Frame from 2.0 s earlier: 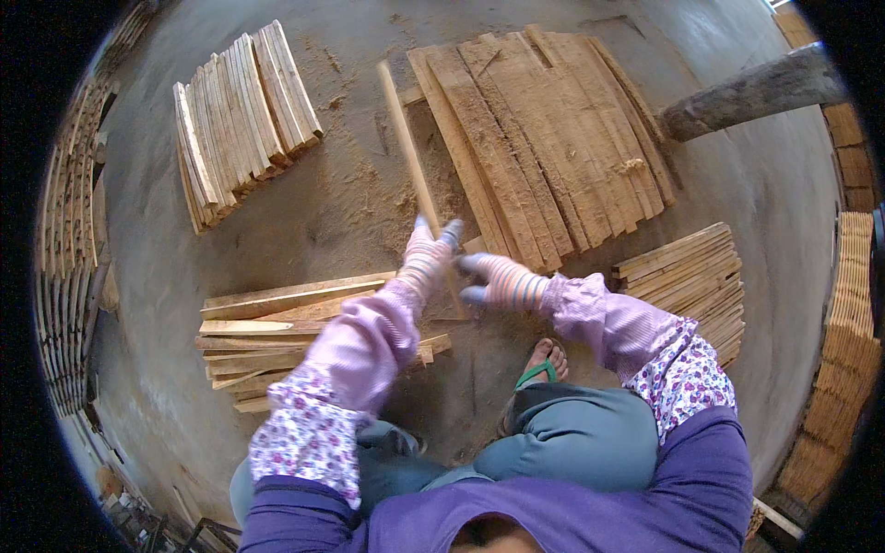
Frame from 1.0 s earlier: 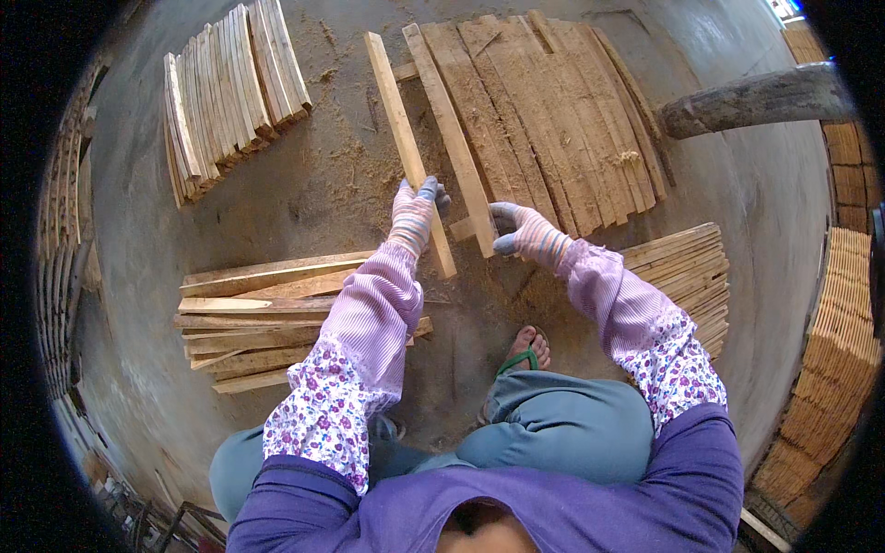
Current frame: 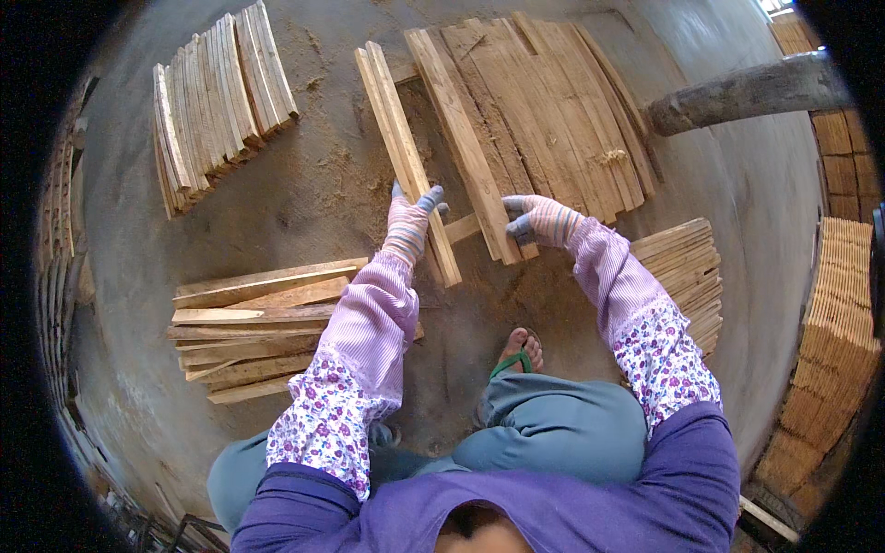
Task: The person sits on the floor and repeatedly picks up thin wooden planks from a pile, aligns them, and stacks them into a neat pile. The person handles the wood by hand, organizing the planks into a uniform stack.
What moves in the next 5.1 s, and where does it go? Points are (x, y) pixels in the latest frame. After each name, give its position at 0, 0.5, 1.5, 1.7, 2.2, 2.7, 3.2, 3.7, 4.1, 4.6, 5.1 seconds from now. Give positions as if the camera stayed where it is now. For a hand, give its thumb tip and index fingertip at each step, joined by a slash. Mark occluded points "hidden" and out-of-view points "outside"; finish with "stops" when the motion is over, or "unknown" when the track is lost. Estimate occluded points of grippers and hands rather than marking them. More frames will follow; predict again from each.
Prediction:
thin wooden plank: (400, 156) (426, 152) stops
thin wooden plank: (412, 153) (437, 149) stops
thin wooden plank: (460, 140) (475, 136) (260, 331) stops
thin wooden plank: hidden hidden hidden hidden (486, 132) (485, 132) (509, 125) (511, 119) (496, 112) (489, 116) (560, 108)
thin wooden plank: hidden hidden hidden hidden hidden hidden (478, 140) (478, 140) (470, 113) (469, 154) (262, 157)
left hand: (439, 188)/(414, 172) (478, 203)/(421, 183) (240, 338)/(248, 307) (295, 279)/(314, 250) (481, 219)/(420, 191) (474, 224)/(421, 190) (464, 223)/(410, 189) (469, 220)/(432, 176) (475, 228)/(448, 189) (479, 142)/(455, 137) (275, 182)/(268, 171)
right hand: (504, 230)/(490, 208) (517, 241)/(499, 213) (496, 242)/(502, 198) (497, 242)/(486, 213) (484, 275)/(479, 248) (524, 207)/(517, 192) (542, 191)/(528, 189) (531, 208)/(534, 182) (507, 242)/(510, 181) (506, 242)/(499, 213) (572, 190)/(586, 167)

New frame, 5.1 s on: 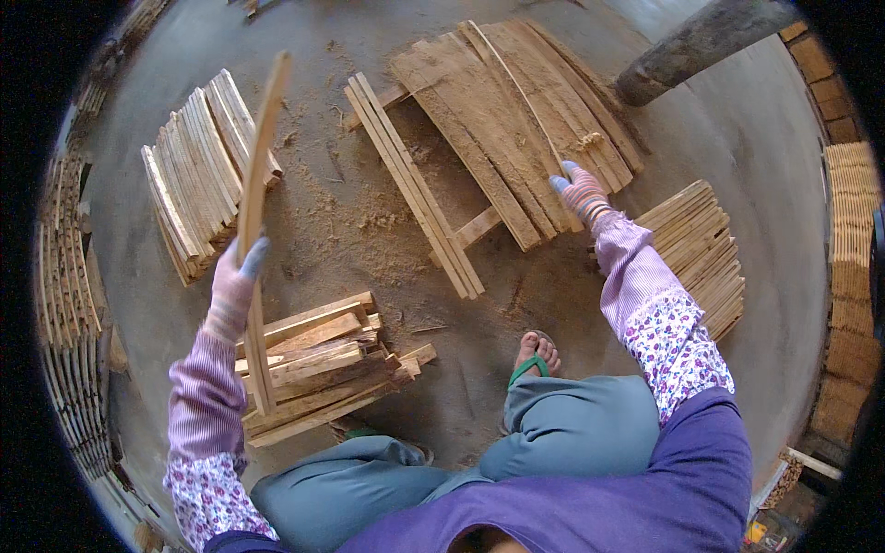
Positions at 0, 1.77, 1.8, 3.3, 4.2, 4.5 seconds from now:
thin wooden plank: (250, 221) (282, 372) stops
thin wooden plank: hidden (482, 141) (482, 141) hidden (428, 180) (428, 180)
left hand: (265, 242)/(260, 232) (459, 245)/(436, 202) (461, 245)/(438, 203) unknown
right hand: (553, 185)/(563, 158) (532, 174)/(512, 192) (527, 177)/(511, 192) (515, 230)/(496, 210) (499, 223)/(493, 215) (494, 230)/(486, 222)

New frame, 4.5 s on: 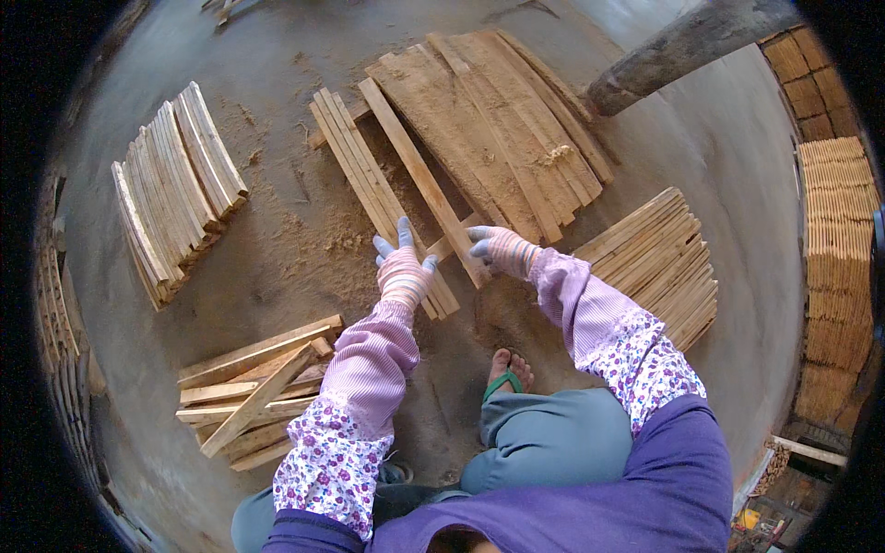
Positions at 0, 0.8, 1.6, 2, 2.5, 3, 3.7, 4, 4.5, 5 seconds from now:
thin wooden plank: (501, 130) (501, 130) (505, 115) (692, 257) (686, 359) (695, 338) hidden hidden hidden hidden
thin wooden plank: (423, 177) (430, 160) (266, 381) hidden hidden hidden hidden hidden hidden hidden
thin wooden plank: hidden hidden hidden hidden hidden (446, 163) (421, 164) (285, 351) (259, 372) (256, 366)
left hand: (433, 260)/(400, 219) (426, 260)/(413, 203) (275, 392)/(255, 362) (278, 399)/(262, 351) (263, 388)/(250, 338) (296, 352)/(282, 301) (312, 340)/(314, 287) (279, 361)/(295, 331) (279, 414)/(270, 377) (277, 405)/(266, 368)
right hand: (461, 250)/(453, 240) (464, 233)/(468, 223) (534, 198)/(549, 172) (665, 323)/(672, 320) (650, 385)/(645, 390) (636, 255)/(656, 244) (486, 266)/(483, 254) (422, 329)/(405, 313) (545, 235)/(544, 232) (558, 221)/(554, 226)

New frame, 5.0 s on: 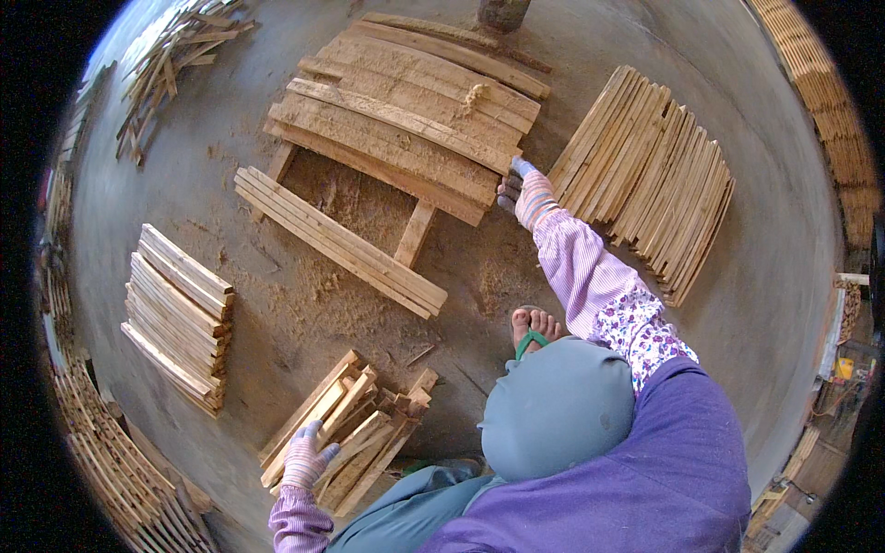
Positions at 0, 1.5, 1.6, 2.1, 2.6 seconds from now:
thin wooden plank: (404, 122) (290, 384) stops
left hand: (337, 450)/(316, 423) (340, 438)/(318, 406) (339, 439)/(317, 407) (342, 390)/(327, 365) (393, 285)/(351, 252)
right hand: (508, 162)/(510, 167) (481, 182)/(481, 150) (479, 183)/(477, 159) (470, 169)/(477, 145) (455, 172)/(464, 155)

